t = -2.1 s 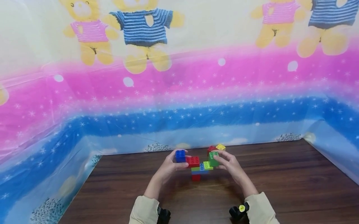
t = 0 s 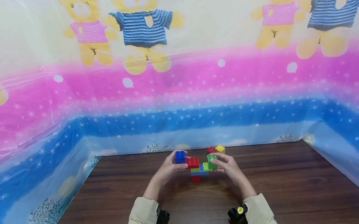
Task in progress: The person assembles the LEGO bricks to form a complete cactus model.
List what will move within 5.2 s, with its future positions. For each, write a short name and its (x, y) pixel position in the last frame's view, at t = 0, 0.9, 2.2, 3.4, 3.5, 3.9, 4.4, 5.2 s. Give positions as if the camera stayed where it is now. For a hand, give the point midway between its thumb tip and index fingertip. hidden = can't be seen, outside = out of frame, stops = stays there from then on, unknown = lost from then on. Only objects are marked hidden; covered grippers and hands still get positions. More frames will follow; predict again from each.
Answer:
yellow square LEGO brick: (220, 149) (220, 149) (220, 149) (220, 149) (220, 149) (219, 150) (222, 149) (216, 139)
right hand: (207, 154) (207, 154) (213, 151) (216, 148) (216, 148) (214, 148) (219, 146) (214, 136)

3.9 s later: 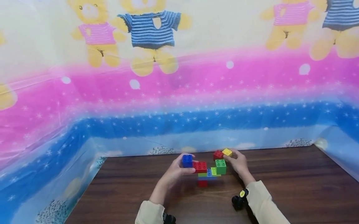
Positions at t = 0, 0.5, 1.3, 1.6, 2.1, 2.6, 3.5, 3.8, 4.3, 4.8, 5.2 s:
yellow square LEGO brick: (227, 154) (230, 153) (224, 142) (219, 142) (206, 152) (204, 157) (202, 159) stops
right hand: (221, 151) (225, 149) (221, 139) (216, 139) (203, 148) (199, 153) (197, 154) stops

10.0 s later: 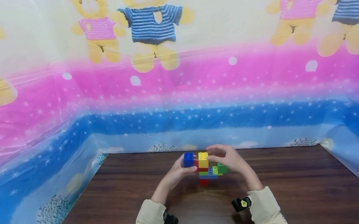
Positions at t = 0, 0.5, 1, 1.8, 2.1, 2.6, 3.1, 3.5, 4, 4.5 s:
right hand: (202, 152) (211, 142) (217, 144) (216, 149) (218, 150) (218, 152) (218, 151) (219, 151) (222, 151) (222, 151)

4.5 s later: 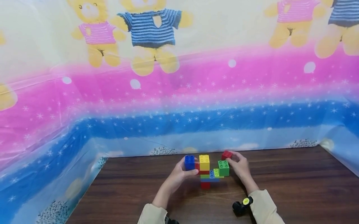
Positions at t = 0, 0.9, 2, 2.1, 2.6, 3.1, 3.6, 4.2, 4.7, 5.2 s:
red square LEGO brick: (227, 156) (229, 152) (224, 147) (224, 146) (220, 147) (216, 148) (212, 150) (210, 151) (207, 152) (205, 153)
right hand: (223, 153) (225, 149) (221, 143) (220, 143) (217, 144) (212, 145) (208, 145) (205, 147) (202, 149) (200, 150)

